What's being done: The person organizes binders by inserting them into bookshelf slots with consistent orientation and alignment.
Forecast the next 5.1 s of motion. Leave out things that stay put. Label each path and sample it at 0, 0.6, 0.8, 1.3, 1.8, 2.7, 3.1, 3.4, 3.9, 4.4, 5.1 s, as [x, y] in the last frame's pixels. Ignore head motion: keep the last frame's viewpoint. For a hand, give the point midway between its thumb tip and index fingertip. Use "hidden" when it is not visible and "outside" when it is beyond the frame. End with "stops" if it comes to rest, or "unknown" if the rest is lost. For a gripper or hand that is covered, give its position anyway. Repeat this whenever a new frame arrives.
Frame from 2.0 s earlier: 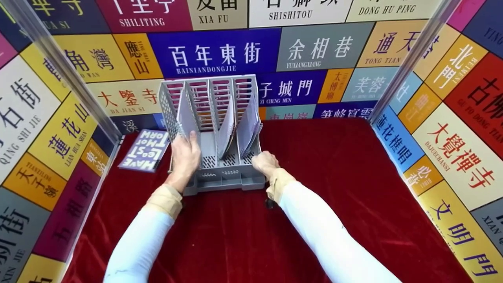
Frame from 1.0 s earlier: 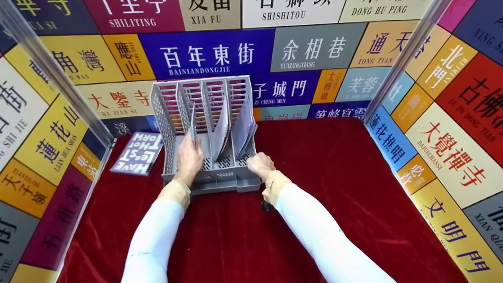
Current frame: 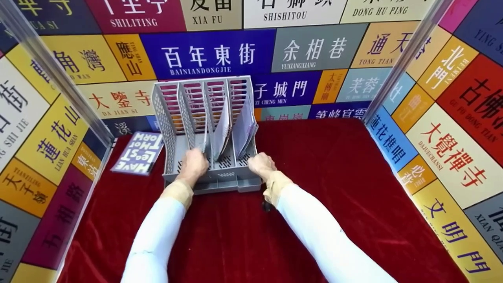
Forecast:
left hand: [208, 154] [209, 157] [206, 153] [207, 147] [207, 144] [206, 148] [203, 146] [196, 147] [185, 146] [166, 148] [157, 171]

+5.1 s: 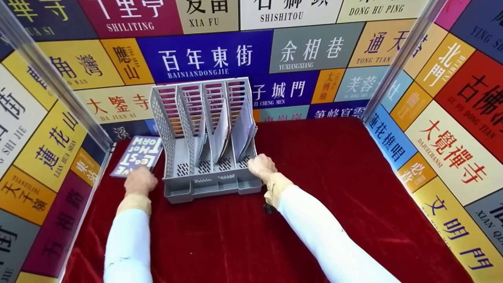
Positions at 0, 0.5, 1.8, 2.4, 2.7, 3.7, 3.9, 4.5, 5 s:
purple spiral notebook with white lettering: [138, 156] [138, 156] [138, 159] [133, 170] [133, 169] [133, 170] [132, 169] [122, 164] [111, 153]
left hand: [157, 175] [163, 178] [153, 175] [143, 189] [147, 184] [146, 184] [142, 183] [129, 181] [117, 176]

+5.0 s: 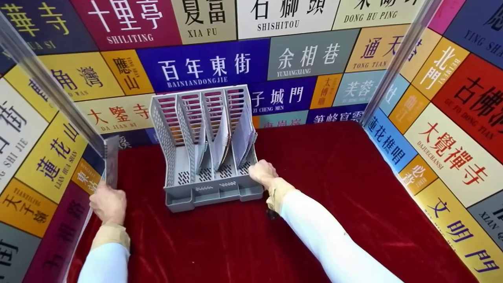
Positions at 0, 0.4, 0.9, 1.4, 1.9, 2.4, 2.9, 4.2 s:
purple spiral notebook with white lettering: [112, 163] [119, 156] [134, 146] [152, 137] [176, 137] [194, 136] [201, 140] [201, 144]
left hand: [118, 186] [124, 176] [138, 166] [157, 159] [178, 158] [195, 156] [203, 150] [203, 164]

